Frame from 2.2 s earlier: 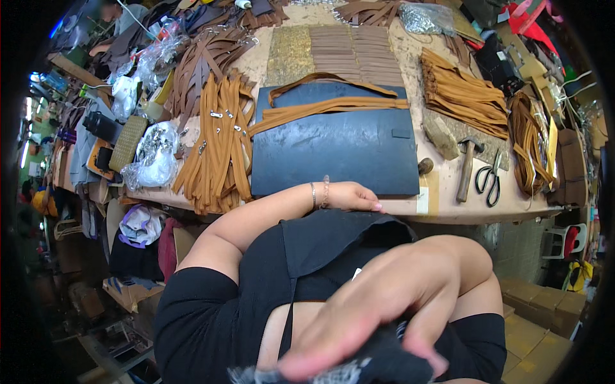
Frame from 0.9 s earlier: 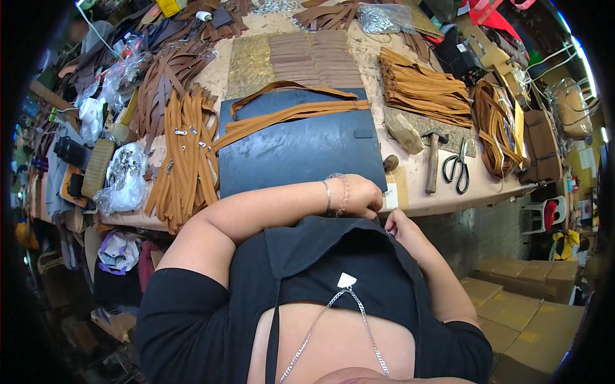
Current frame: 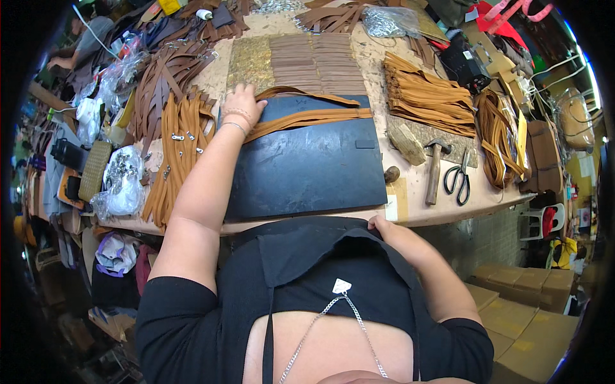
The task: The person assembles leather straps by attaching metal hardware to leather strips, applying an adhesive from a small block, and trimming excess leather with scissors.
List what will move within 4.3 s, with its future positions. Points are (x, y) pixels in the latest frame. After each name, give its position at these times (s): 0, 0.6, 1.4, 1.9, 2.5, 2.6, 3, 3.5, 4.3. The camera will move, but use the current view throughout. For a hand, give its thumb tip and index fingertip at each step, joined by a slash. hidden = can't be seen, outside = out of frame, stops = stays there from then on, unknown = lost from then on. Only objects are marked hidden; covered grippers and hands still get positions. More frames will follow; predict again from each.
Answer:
tan zipper: (300, 92) (298, 110) (297, 116) stops
brown leather strips: hidden hidden hidden (306, 99) (306, 103) (305, 110) (305, 136) (292, 149) (287, 160)
brown leather strips: hidden hidden hidden hidden hidden hidden (309, 129) (297, 146) (333, 123)
left hand: (266, 101)/(257, 97) (251, 130)/(243, 120) (287, 102)/(277, 90) (290, 104)/(283, 99) (299, 105)/(301, 96) (302, 114)/(304, 102) (302, 135)/(304, 99) (269, 128)/(273, 103) (277, 144)/(279, 128)
right hand: (374, 250)/(374, 229) (316, 136)/(315, 107) (303, 123)/(312, 103) (312, 114)/(319, 109) (314, 113)/(318, 96) (310, 125)/(315, 108) (306, 156)/(316, 137) (298, 181)/(303, 153) (294, 161)/(291, 130)

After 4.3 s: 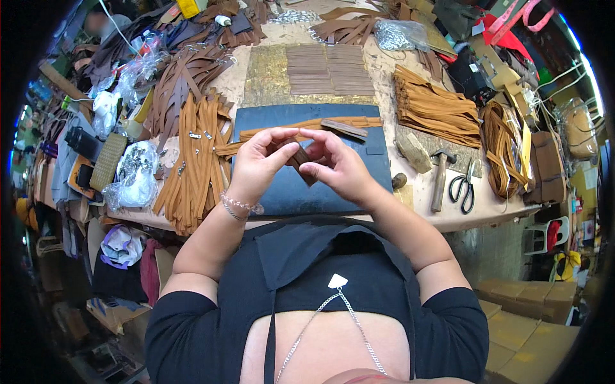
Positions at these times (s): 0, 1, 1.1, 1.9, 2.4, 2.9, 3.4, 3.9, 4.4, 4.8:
brown leather strips: (301, 161) (326, 164) (327, 159) (338, 177) (319, 165) (327, 168) (323, 172) (321, 156) (318, 155) (316, 157)
small rectangular template: (375, 151) (375, 151) (375, 151) (375, 151) (373, 151) (322, 141) (319, 149) (321, 150) (327, 153) (323, 155)
left hand: (293, 146)/(295, 131) (312, 160)/(312, 128) (312, 161)/(313, 133) (317, 163)/(321, 135) (306, 150)/(310, 127) (314, 147)/(313, 122) (315, 154)/(317, 126) (317, 162)/(309, 119) (317, 163)/(318, 143) (314, 163)/(315, 143)
right hand: (308, 163)/(306, 134) (314, 175)/(317, 159) (313, 175)/(315, 161) (323, 169)/(321, 156) (372, 155)/(376, 152) (329, 158)/(324, 139) (326, 165)/(319, 149) (328, 172)/(324, 168) (331, 175)/(326, 170) (327, 179)/(322, 169)

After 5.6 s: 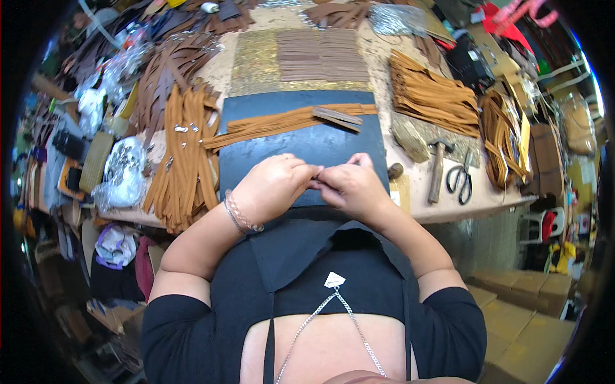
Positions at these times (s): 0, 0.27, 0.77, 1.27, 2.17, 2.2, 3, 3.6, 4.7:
black scissors: (461, 177) (461, 177) (470, 164) (349, 187) (339, 198) (339, 198) (327, 190) stops
brown leather strips: (315, 180) (329, 164) (315, 132) (317, 136) (303, 163) (306, 160) (306, 160) (306, 160) (311, 161)
small rectangular template: (306, 168) (304, 172) (295, 145) (299, 150) (298, 166) (295, 166) (302, 167) (325, 150) hidden
short brown leather piece: hidden hidden hidden hidden hidden hidden (297, 173) hidden (259, 156)
left hand: (312, 188)/(321, 169) (300, 176)/(295, 175) (291, 144)/(293, 149) (296, 149)/(299, 154) (296, 163)/(298, 169) (294, 163)/(296, 170) (300, 162)/(301, 167) (264, 156)/(264, 149) (285, 204)/(276, 196)
right hand: (323, 188)/(323, 182) (425, 155)/(428, 157) (454, 174)/(455, 168) (346, 209)/(351, 202) (335, 215)/(345, 210) (336, 216)/(347, 209) (316, 177)/(311, 161) (325, 156)/(320, 146) (315, 165)/(313, 157)

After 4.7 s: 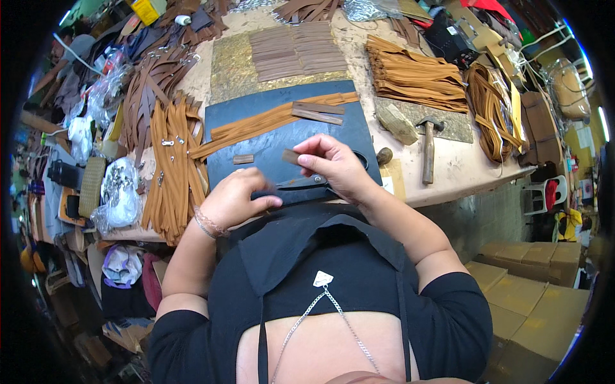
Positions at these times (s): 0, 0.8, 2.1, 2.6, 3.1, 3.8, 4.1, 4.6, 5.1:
brown leather strips: (291, 156) (287, 160) (292, 148) (281, 142) (276, 162) (285, 157) (290, 148) stops
small rectangular template: hidden (321, 141) (321, 141) (321, 141) (316, 144) (282, 151) stops
left hand: (277, 202)/(267, 196) (272, 157)/(272, 137) (278, 148)/(280, 132) (270, 143)/(270, 128) (268, 157)/(266, 134) (278, 160)/(274, 134) (278, 155)/(269, 126) (274, 153)/(271, 135) (274, 154)/(271, 135)
right hand: (300, 159)/(297, 152) (422, 105)/(422, 99) (407, 87)/(406, 75) (374, 106)/(373, 95) (323, 148)/(321, 141) (293, 153)/(285, 147) (294, 159)/(290, 147) (296, 164)/(287, 137) (297, 157)/(294, 145)

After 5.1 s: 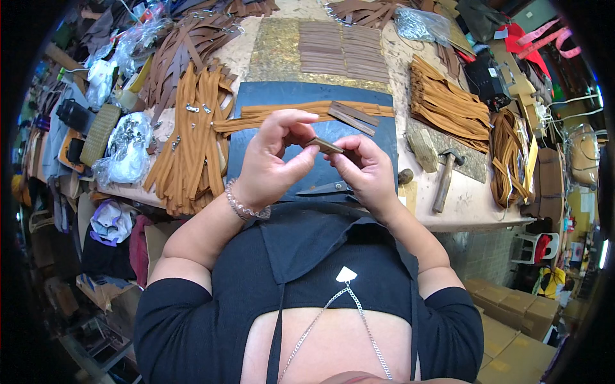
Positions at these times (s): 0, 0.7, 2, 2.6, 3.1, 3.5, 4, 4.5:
black scissors: (332, 187) (350, 180) (346, 185) stops
brown leather strips: (328, 148) (299, 124) (317, 150) hidden hidden hidden (288, 150) (289, 155)
brown leather strips: (353, 117) (353, 117) (353, 117) (353, 117) (353, 117) (353, 117) (353, 117) (341, 112)
small rectangular template: (324, 145) (289, 131) (298, 144) (319, 149) (338, 153) stops
left hand: (314, 150)/(318, 131) (286, 131)/(291, 137) (296, 143)/(300, 150) (319, 159)/(324, 156) (312, 151)/(322, 146) (309, 181)/(306, 171) (286, 164)/(284, 160) (296, 164)/(291, 154)
right hand: (333, 158)/(332, 145) (368, 198)/(367, 178) (344, 205)/(358, 195) (328, 179)/(324, 157) (339, 161)/(341, 146) (330, 175)/(330, 165) (322, 176)/(323, 172) (347, 117)/(348, 103)

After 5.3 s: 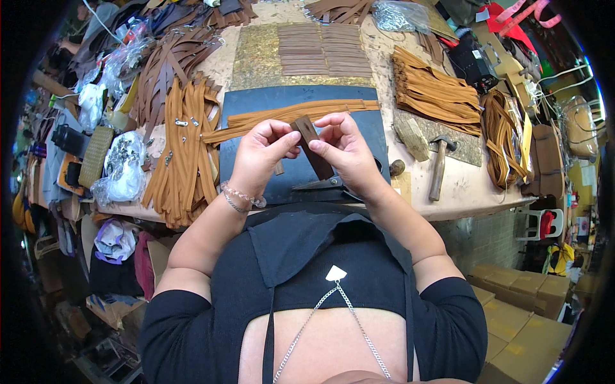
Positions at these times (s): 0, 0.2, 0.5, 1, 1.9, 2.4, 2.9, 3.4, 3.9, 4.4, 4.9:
black scissors: (331, 182) (331, 182) (331, 182) (331, 182) (331, 182) (331, 182) (331, 182) (331, 182) (339, 182) (352, 177) (339, 179)
brown leather strips: (313, 149) (314, 154) (309, 156) (295, 152) (303, 165) (303, 145) (302, 149) (300, 147) (303, 137) (299, 116) (313, 130)
small rectangular template: hidden hidden hidden (328, 152) (295, 134) (301, 139) (305, 144) (300, 145) (285, 150) (284, 134) (297, 145)
left hand: (294, 133)/(291, 133) (298, 139)/(295, 134) (298, 144)/(295, 134) (282, 131)/(282, 113) (291, 139)/(292, 116) (295, 154)/(291, 118) (291, 153)/(290, 134) (290, 152)/(281, 124) (285, 153)/(285, 153) (284, 131)/(286, 141) (297, 144)/(296, 154)
right hand: (312, 144)/(316, 123) (309, 145)/(312, 125) (304, 159)/(305, 134) (331, 150)/(334, 138) (302, 147)/(298, 131) (310, 156)/(303, 153) (309, 166)/(302, 151) (308, 162)/(307, 150) (357, 185)/(356, 168) (357, 199)/(359, 182) (334, 198)/(341, 187)

